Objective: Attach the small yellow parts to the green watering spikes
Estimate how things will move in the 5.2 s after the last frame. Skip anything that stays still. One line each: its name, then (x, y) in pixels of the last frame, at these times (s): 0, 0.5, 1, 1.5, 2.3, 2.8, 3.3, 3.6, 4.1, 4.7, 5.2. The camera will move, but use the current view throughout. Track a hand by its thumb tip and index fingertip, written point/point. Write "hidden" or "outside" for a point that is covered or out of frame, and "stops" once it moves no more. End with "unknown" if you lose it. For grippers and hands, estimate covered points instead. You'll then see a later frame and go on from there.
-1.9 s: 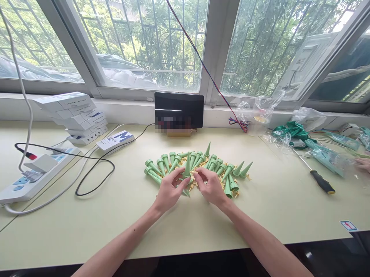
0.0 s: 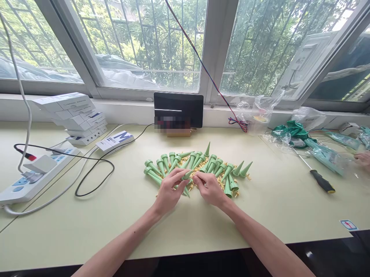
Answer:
left hand: (188, 180)/(193, 173) (190, 180)/(190, 179) (189, 180)/(189, 182) (187, 179)/(192, 178) (188, 178)/(193, 176) (188, 177)/(188, 186) (188, 179)/(192, 180) (188, 178)/(188, 186) (189, 176)/(189, 180) (187, 175)/(187, 174) (191, 182)/(189, 171)
right hand: (194, 176)/(199, 187) (194, 175)/(199, 186) (194, 177)/(201, 187) (193, 178)/(200, 188) (194, 177)/(202, 186) (194, 178)/(201, 187) (194, 177)/(201, 187) (194, 177)/(200, 187) (194, 176)/(196, 186) (193, 176)/(191, 177) (195, 174)/(195, 181)

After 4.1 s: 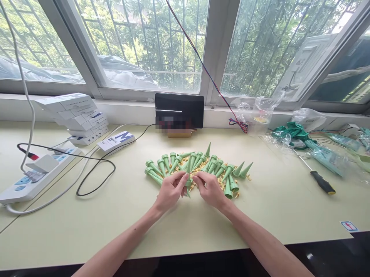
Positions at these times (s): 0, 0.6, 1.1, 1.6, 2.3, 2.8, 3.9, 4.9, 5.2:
left hand: (190, 176)/(190, 181) (188, 175)/(187, 174) (192, 182)/(189, 171) (192, 183)/(189, 177) (192, 185)/(184, 190) stops
right hand: (194, 177)/(196, 186) (194, 177)/(191, 177) (196, 175)/(196, 181) (196, 176)/(198, 185) (195, 177)/(195, 182) (196, 177)/(194, 182) (196, 176)/(196, 183) (196, 177)/(197, 186) (196, 178)/(198, 186)

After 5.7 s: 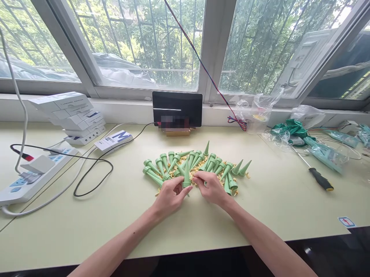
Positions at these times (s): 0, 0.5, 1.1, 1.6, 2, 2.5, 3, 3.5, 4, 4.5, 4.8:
green watering spike: (187, 177) (187, 178) (187, 177) (187, 177) (188, 176) (185, 177) (186, 179) (188, 180) (192, 190) stops
left hand: (191, 186)/(179, 192) (190, 186)/(177, 193) (191, 187)/(180, 192) (191, 186)/(178, 192) (192, 186)/(185, 187) (190, 181)/(193, 178) (189, 184)/(191, 182) (190, 183)/(191, 182) (195, 189)/(189, 194) (196, 188)/(194, 186) (195, 189)/(198, 181)
right hand: (195, 178)/(199, 186) (194, 179)/(198, 186) (194, 178)/(200, 186) (194, 178)/(197, 186) (194, 177)/(195, 183) (191, 182)/(191, 184) (192, 183)/(194, 189) (193, 186)/(200, 193) (199, 192)/(206, 201) (206, 179)/(214, 192) (206, 179)/(208, 189)

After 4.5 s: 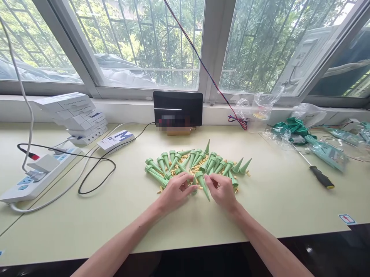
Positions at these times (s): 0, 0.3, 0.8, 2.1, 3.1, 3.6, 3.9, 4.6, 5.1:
small yellow plastic valve: hidden hidden hidden (195, 169) (186, 172) stops
left hand: (196, 185)/(195, 184) (196, 187)/(198, 178) (186, 173)/(187, 175) (189, 181)/(190, 187) (185, 172)/(185, 178) (186, 173)/(187, 178) (186, 174)/(186, 180) (187, 175)/(187, 179) (185, 173)/(184, 182)
right hand: (207, 176)/(214, 190) (206, 176)/(208, 186) (206, 172)/(204, 175) (198, 168)/(197, 173) (191, 173)/(186, 177) stops

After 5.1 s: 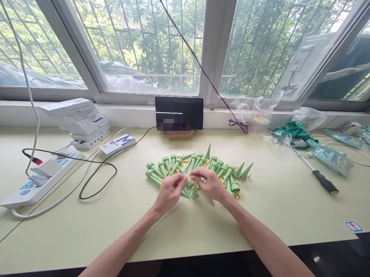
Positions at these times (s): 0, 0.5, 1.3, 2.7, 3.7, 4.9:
green watering spike: (194, 192) (194, 192) (195, 189) (180, 169) (184, 170) (184, 170)
small yellow plastic valve: (188, 176) (189, 177) (199, 165) (196, 173) (192, 176) (192, 176)
left hand: (187, 178)/(185, 187) (188, 177)/(185, 187) (196, 193)/(190, 198) (185, 174)/(182, 178) (187, 177)/(185, 178) (187, 177)/(186, 178)
right hand: (192, 177)/(188, 179) (191, 178)/(189, 179) (199, 167)/(197, 168) (199, 175)/(195, 174) (195, 180)/(192, 178) (195, 179)/(193, 178)

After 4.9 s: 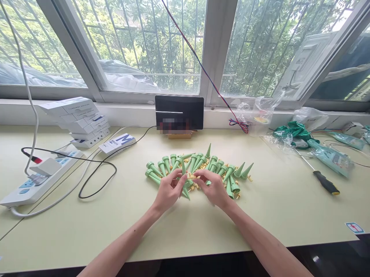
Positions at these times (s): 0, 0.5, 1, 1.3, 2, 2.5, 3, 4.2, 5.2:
right hand: (195, 179)/(193, 178) (194, 178)/(193, 179) (195, 177)/(193, 182) (195, 179)/(194, 177) (195, 177)/(196, 185) (195, 179)/(197, 186) (194, 180)/(193, 180) (194, 181)/(193, 182) (195, 180)/(196, 186)

